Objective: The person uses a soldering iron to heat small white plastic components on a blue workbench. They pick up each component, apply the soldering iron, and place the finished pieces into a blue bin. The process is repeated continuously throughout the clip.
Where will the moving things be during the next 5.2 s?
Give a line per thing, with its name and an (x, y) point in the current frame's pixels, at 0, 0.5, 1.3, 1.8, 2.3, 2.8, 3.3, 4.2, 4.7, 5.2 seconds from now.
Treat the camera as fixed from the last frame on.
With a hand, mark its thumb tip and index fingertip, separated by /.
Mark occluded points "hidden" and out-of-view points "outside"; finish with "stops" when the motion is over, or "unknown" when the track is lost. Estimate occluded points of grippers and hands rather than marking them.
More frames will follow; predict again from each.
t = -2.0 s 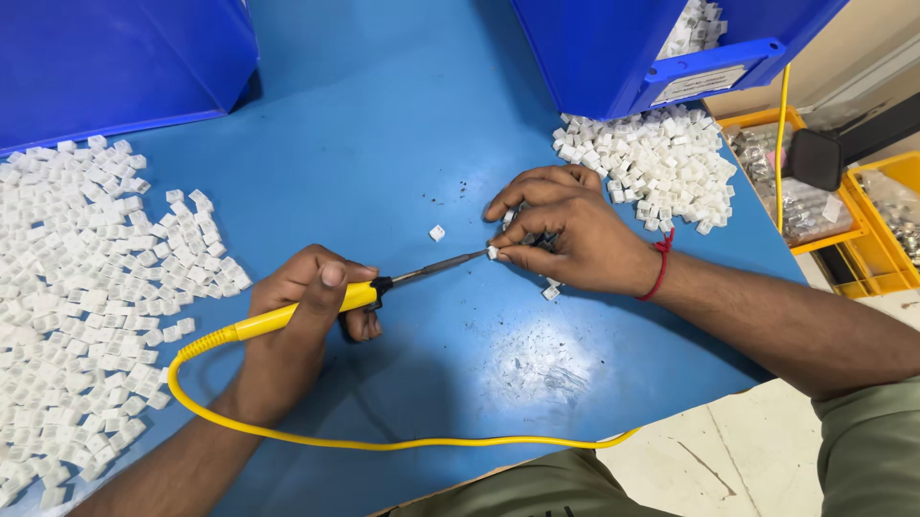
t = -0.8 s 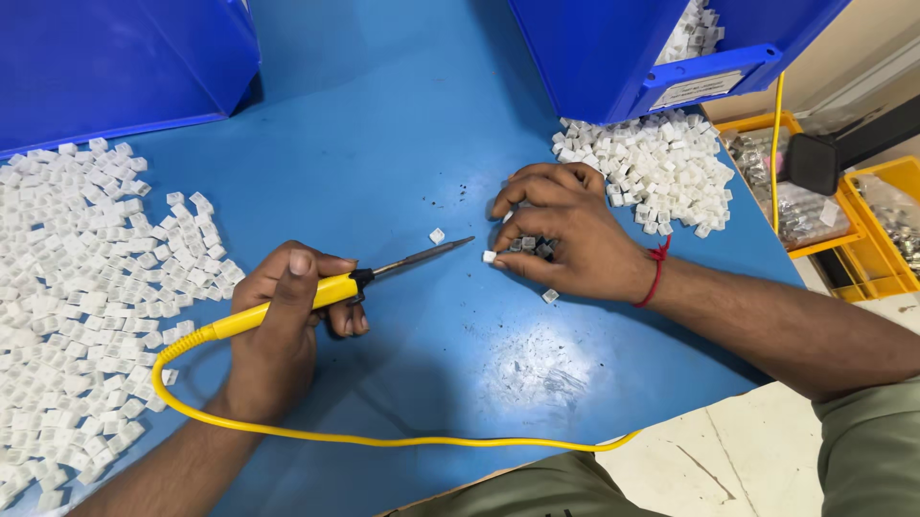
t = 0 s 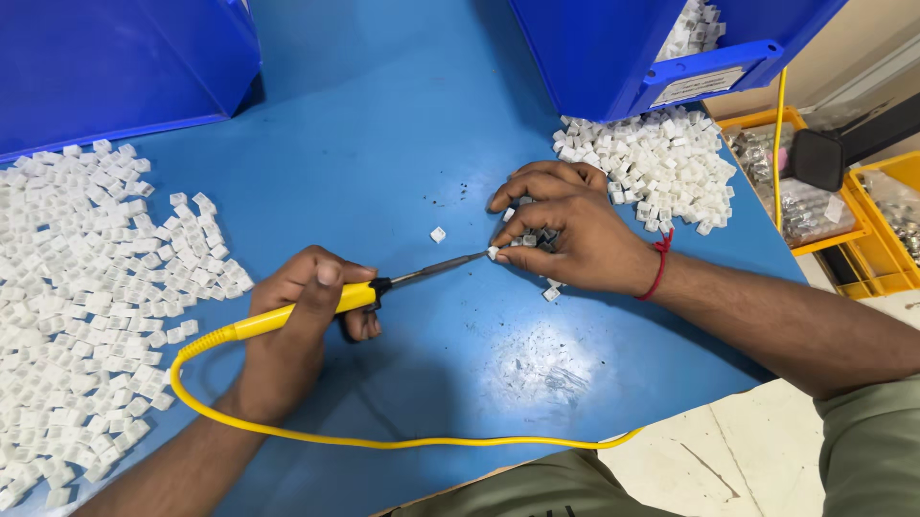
yellow soldering iron: (345, 299) (348, 300) (332, 285) (331, 283) (331, 281) (347, 294) (359, 300) (341, 288) (344, 292) (349, 300)
small white plastic component: (493, 253) (493, 253) (447, 212) stops
small white plastic component: hidden hidden hidden hidden (510, 247) (499, 254) stops
left hand: (327, 269)/(370, 283) (335, 264)/(372, 283) (298, 251)/(347, 272) (299, 250)/(348, 270) (294, 248)/(349, 269) (325, 261)/(365, 279) (352, 274)/(383, 287) (317, 255)/(359, 272) (321, 261)/(361, 277) (332, 271)/(369, 284)
right hand: (503, 266)/(505, 257) (503, 266)/(505, 258) (505, 289)/(519, 270) (525, 259)/(506, 231) (525, 262)/(511, 240) (511, 266)/(508, 259) stops

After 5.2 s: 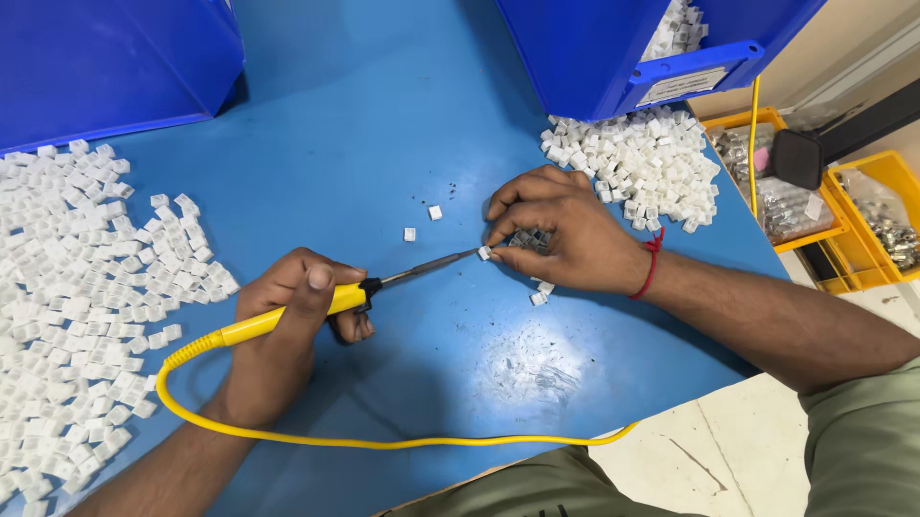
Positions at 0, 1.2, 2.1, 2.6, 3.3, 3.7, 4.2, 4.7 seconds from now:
yellow soldering iron: (338, 299) (319, 284) (321, 282) (321, 283) (339, 301) (343, 304) (321, 287) (318, 285)
small white plastic component: (484, 253) (409, 217) stops
left hand: (321, 270)/(359, 283) (284, 250)/(335, 271) (285, 249)/(336, 270) (287, 251)/(338, 270) (324, 271)/(362, 287) (329, 273)/(365, 288) (294, 255)/(342, 274) (286, 248)/(333, 271)
right hand: (500, 263)/(496, 253) (504, 257)/(501, 215) (494, 284)/(510, 257) (502, 269)/(506, 251) (499, 273)/(502, 266) (498, 271)/(501, 265) (494, 272)/(498, 252) (499, 273)/(490, 269)

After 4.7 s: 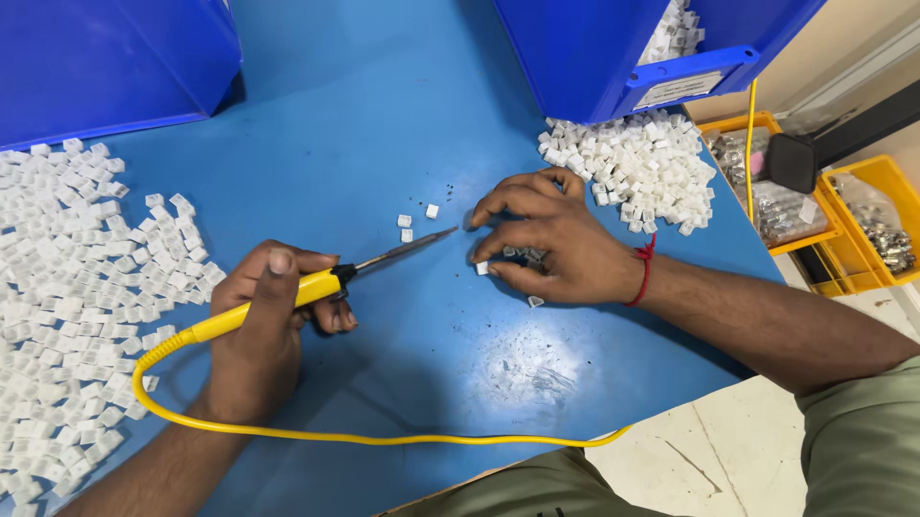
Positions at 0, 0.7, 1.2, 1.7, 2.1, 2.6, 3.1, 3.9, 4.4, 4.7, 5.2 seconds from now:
yellow soldering iron: (313, 287) (313, 286) (334, 303) (333, 302) (311, 287) (315, 284) (324, 290) (346, 308) (328, 294) stops
small white plastic component: (482, 267) (482, 261) (484, 258) (482, 257) (460, 240) stops
left hand: (281, 251)/(329, 273) (279, 252)/(330, 272) (324, 274)/(358, 289) (314, 275)/(354, 288) (270, 252)/(327, 272) (276, 252)/(331, 272) (293, 256)/(337, 276) (338, 280)/(367, 295) (305, 261)/(346, 276) (303, 261)/(341, 277) (309, 265)/(348, 279)
right hand: (496, 275)/(486, 271) (492, 275)/(487, 263) (494, 271)/(492, 262) (493, 273)/(490, 257) (509, 265)/(497, 222) (505, 281)/(477, 260) (499, 277)/(490, 264) (503, 274)/(501, 266) (497, 282)/(499, 253) (498, 277)/(501, 265) (503, 275)/(500, 263)

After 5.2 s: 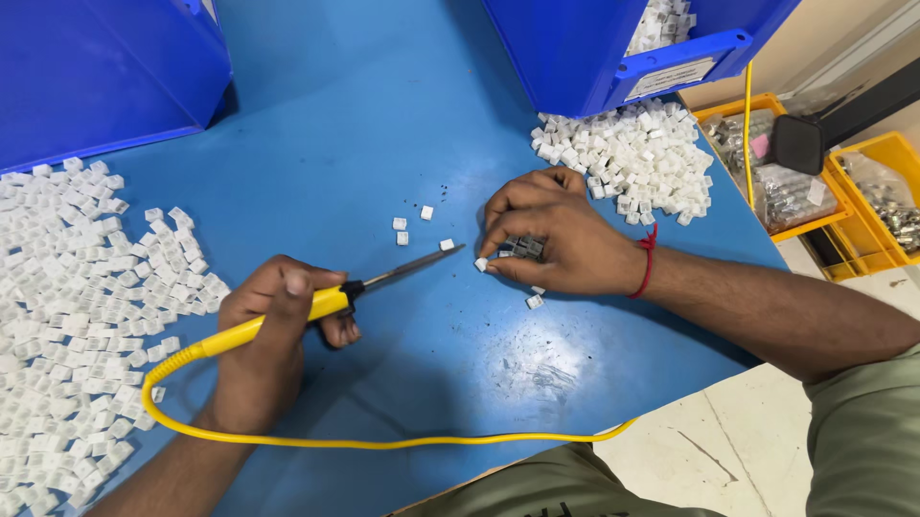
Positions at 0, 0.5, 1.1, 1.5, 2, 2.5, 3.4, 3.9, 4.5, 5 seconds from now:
small white plastic component: (482, 264) (484, 264) (483, 263) (452, 227) stops
small white plastic component: hidden hidden hidden (505, 257) (481, 265) stops
left hand: (297, 274)/(339, 286) (327, 285)/(354, 297) (318, 286)/(354, 297) (276, 270)/(328, 284) (278, 272)/(330, 285) (304, 284)/(342, 294) (317, 289)/(354, 300) (293, 272)/(337, 283) (277, 269)/(328, 282) (305, 284)/(344, 297)
right hand: (494, 277)/(491, 265) (493, 276)/(494, 266) (492, 276)/(492, 263) (511, 272)/(493, 233) (490, 284)/(497, 268) (497, 278)/(496, 265) (496, 278)/(495, 265) (492, 280)/(503, 266) (492, 283)/(484, 263) (494, 277)/(494, 263)

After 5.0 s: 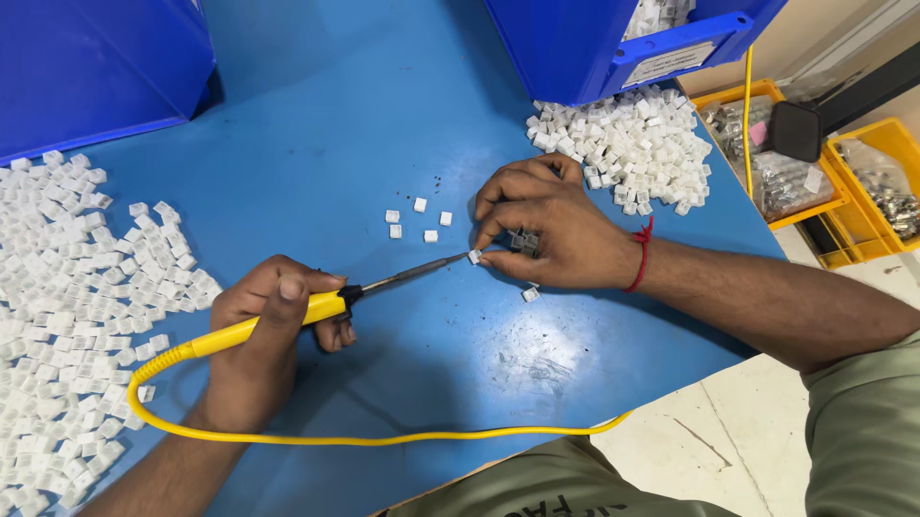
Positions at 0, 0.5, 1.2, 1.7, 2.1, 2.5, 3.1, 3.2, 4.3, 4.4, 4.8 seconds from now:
yellow soldering iron: (318, 307) (324, 307) (299, 290) (300, 288) (288, 282) (286, 280) (289, 282) (292, 285) (300, 288) stops
small white plastic component: (474, 257) (474, 256) (443, 232) (437, 254) stops
handful of small white plastic components: (523, 241) (523, 241) (523, 241) (523, 241) (524, 285) (521, 286) (503, 249) (504, 249) (508, 257) (507, 259) (508, 265)
left hand: (293, 278)/(336, 291) (310, 280)/(345, 290) (261, 261)/(315, 274) (261, 261)/(315, 274) (238, 257)/(297, 265) (234, 252)/(293, 261) (238, 258)/(300, 263) (245, 262)/(305, 267) (256, 263)/(314, 273) stops
right hand: (489, 270)/(489, 256) (489, 269)/(490, 257) (488, 291)/(468, 239) (499, 300)/(471, 202) (499, 338)/(456, 269) (489, 326)/(481, 281) (486, 271)/(490, 222) (484, 268)/(485, 230) (484, 282)/(493, 235) (488, 280)/(492, 241) (492, 291)/(491, 248)

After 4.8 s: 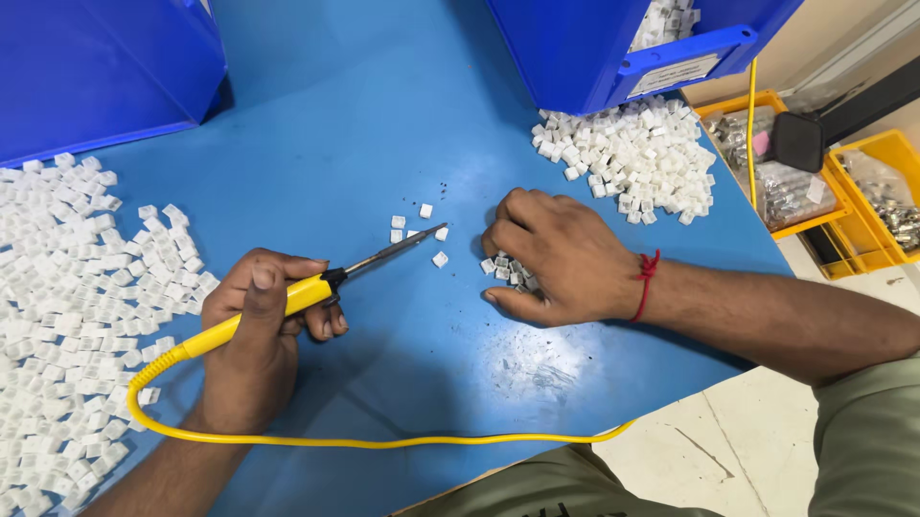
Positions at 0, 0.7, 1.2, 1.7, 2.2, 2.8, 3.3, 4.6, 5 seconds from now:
yellow soldering iron: (303, 294) (302, 294) (303, 292) (305, 292) (304, 300) (316, 319) (324, 324) (312, 311) (311, 313)
left hand: (261, 268)/(317, 278) (259, 267)/(317, 276) (256, 268)/(317, 276) (260, 269)/(315, 278) (258, 268)/(314, 284) (290, 282)/(333, 300) (300, 289)/(340, 307) (280, 276)/(328, 293) (281, 278)/(326, 299)
right hand: (494, 297)/(493, 254) (488, 313)/(492, 237) (498, 296)/(481, 253) (490, 294)/(483, 258) (490, 285)/(481, 265) (491, 284)/(487, 272) stops

